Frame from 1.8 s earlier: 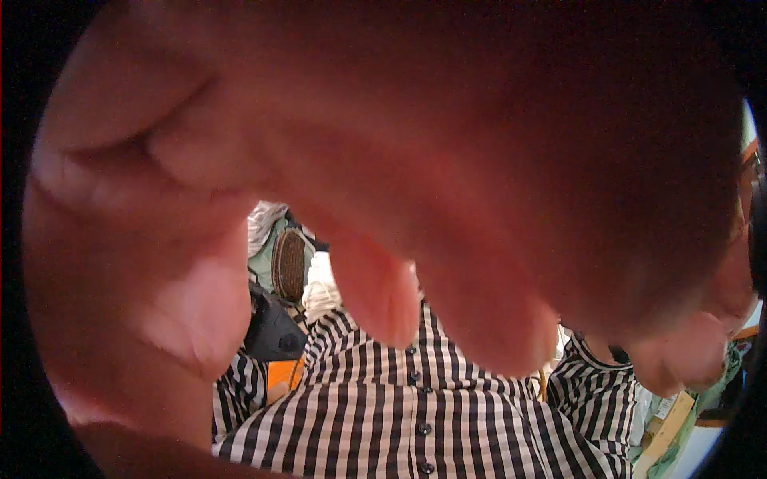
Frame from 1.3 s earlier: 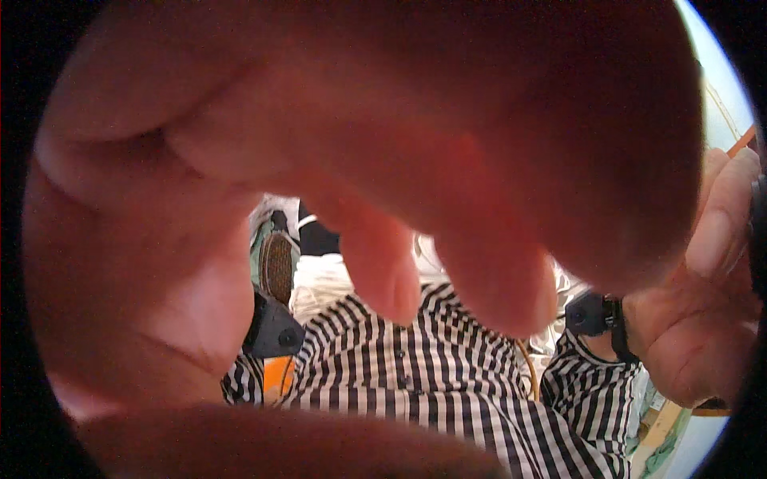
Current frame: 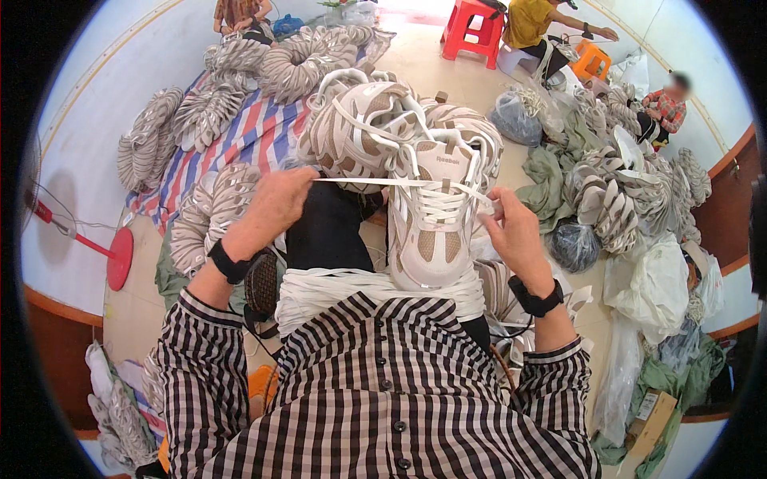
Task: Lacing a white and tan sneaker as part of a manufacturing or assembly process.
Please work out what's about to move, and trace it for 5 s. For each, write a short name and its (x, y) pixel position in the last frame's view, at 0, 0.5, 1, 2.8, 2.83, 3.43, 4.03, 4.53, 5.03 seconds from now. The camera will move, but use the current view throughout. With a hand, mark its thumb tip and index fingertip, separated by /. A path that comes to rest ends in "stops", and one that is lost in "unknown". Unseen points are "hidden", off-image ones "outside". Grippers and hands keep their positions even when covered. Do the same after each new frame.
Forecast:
left hand: (307, 185)/(313, 179) (248, 194)/(254, 184) (202, 221)/(202, 219) (393, 176)/(393, 170) (394, 177)/(393, 172) (400, 185)/(399, 181) (401, 188)/(407, 179) (412, 180)/(421, 171) (405, 181)/(406, 177)
right hand: (488, 210)/(492, 205) (539, 221)/(538, 221) (566, 257)/(567, 257) (484, 186)/(485, 188) (484, 186)/(485, 188) (474, 186)/(479, 186) stops

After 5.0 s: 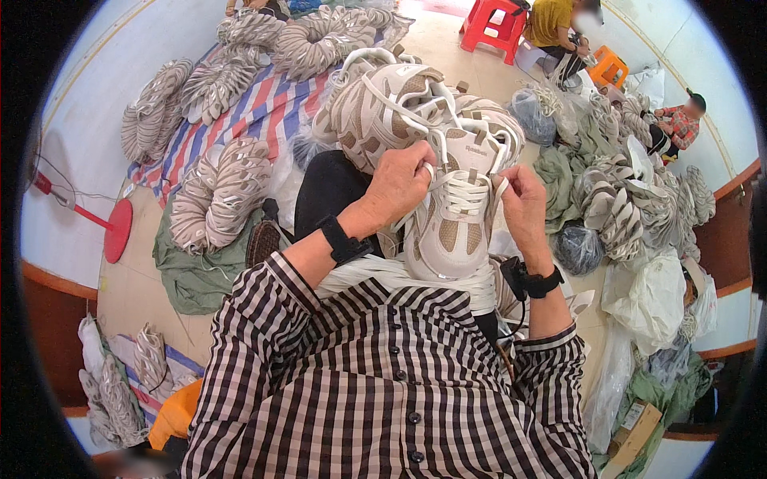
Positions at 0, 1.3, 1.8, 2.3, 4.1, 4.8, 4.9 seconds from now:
white shoelace: (465, 188) (462, 196) (462, 192) (457, 198) (488, 187) (481, 199) (486, 209)
left hand: (428, 169)/(429, 165) (444, 172)/(446, 167) (442, 172)/(440, 166) (446, 171)/(444, 168) (469, 338)/(483, 334) (626, 312)/(649, 298) (579, 165)/(584, 133)
right hand: (497, 179)/(500, 181) (501, 183)/(498, 174) (499, 180)/(498, 177) (482, 180)/(483, 178) (269, 274)/(242, 255) (495, 225)/(498, 206) (484, 220)/(485, 208)

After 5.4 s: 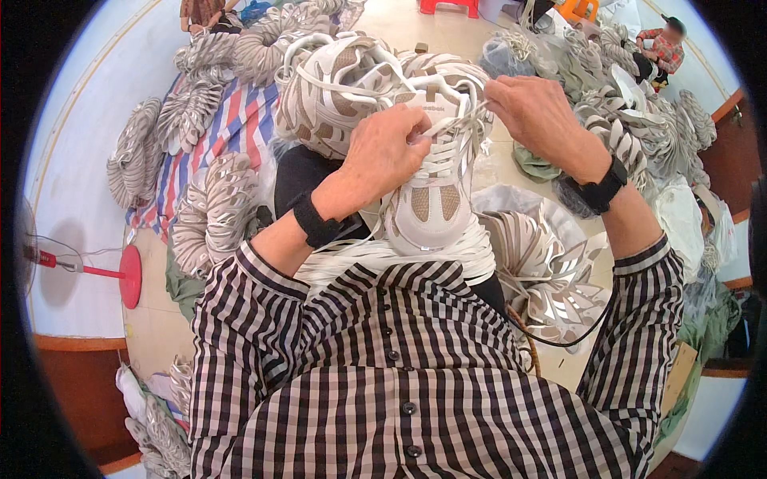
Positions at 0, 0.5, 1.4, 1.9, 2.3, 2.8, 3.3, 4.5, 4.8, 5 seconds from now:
white shoelace: (443, 141) (444, 150) (434, 144) (435, 146) (435, 140) (434, 140) (433, 141) (433, 143) (430, 143) (426, 141)
left hand: (423, 140)/(419, 129) (419, 139)/(416, 132) (398, 124)/(398, 123) (394, 121)/(399, 122) (387, 120)/(395, 121) (377, 131)/(389, 128) (365, 141)/(377, 139) (355, 153)/(364, 151) (345, 152)/(351, 151) (306, 127)/(309, 124)
right hand: (496, 103)/(500, 99) (499, 24)/(482, 4) (480, 145)/(482, 131) (468, 181)/(470, 177) (482, 109)/(482, 121) (507, 142)/(510, 141) (500, 117)/(509, 124) (496, 131)/(504, 132) (496, 112)/(496, 122) (469, 146)/(471, 151)

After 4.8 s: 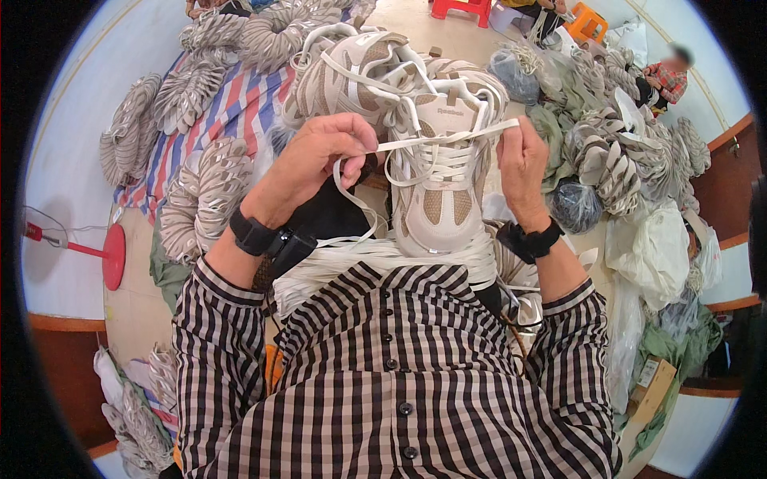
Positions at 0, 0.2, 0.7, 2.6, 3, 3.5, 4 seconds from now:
left hand: (362, 147)/(368, 146) (327, 116)/(330, 114) (251, 98)/(257, 90) (410, 147)/(423, 119) (407, 151)/(416, 127) (421, 168)/(434, 153) (438, 188)/(455, 174)
right hand: (510, 123)/(508, 133) (481, 154)/(481, 159) (472, 160)/(476, 164) (624, 95)/(621, 87) (614, 61)/(612, 61) (505, 139)/(503, 130) (486, 150)/(481, 139)

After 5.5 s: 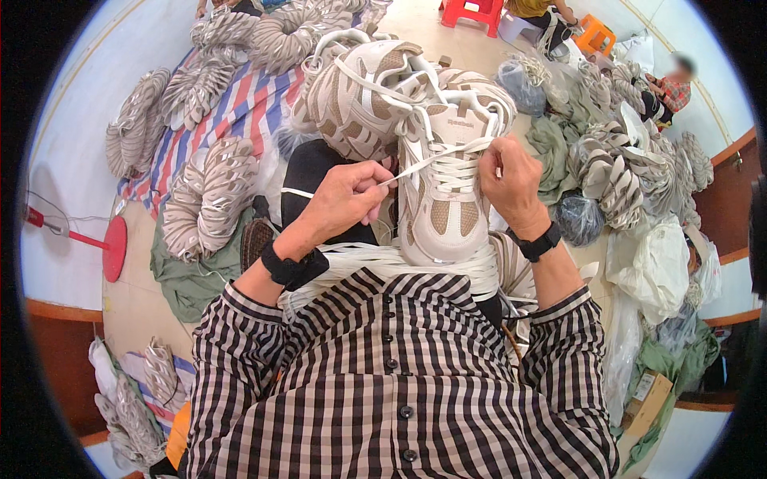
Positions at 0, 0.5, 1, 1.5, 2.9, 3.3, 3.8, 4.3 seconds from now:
left hand: (385, 188)/(391, 189) (371, 120)/(373, 133) (339, 115)/(338, 128) (310, 125)/(310, 130) (208, 173)/(207, 176) (196, 187)/(195, 189) (203, 194)/(202, 193) (209, 203)/(209, 198)
right hand: (487, 152)/(491, 150) (496, 159)/(483, 133) (494, 158)/(483, 138) (491, 168)/(493, 157) (611, 218)/(610, 214) (626, 240)/(625, 238) (594, 212)/(592, 203) (495, 145)/(496, 145)

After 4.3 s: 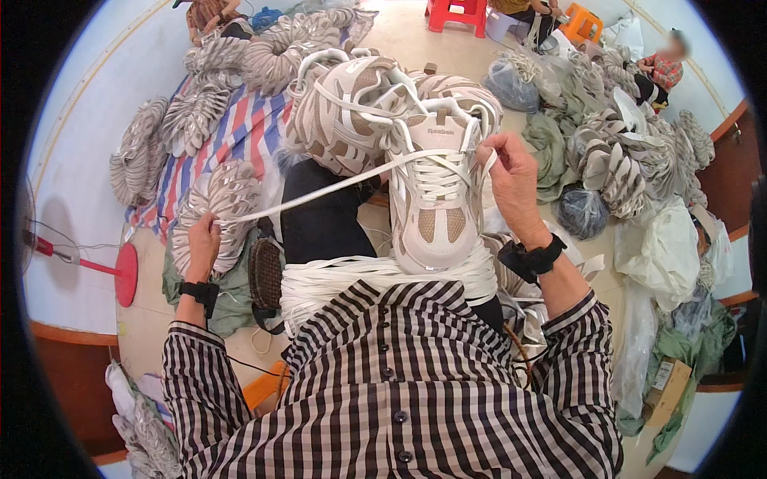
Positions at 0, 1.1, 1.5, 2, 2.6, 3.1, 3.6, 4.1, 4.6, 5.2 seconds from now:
white shoelace: (437, 163) (444, 167) (442, 166) (442, 166) (444, 166) (441, 167) (440, 173) (438, 174) (432, 180) (423, 170)
left hand: (215, 225)/(215, 221) (394, 159)/(396, 150) (398, 160)/(398, 148) (400, 157)/(407, 137) (401, 156)/(413, 137) (384, 146)/(407, 125) (401, 152)/(414, 141) (404, 154)/(412, 154) (417, 154)/(407, 146) (457, 250)/(470, 241)

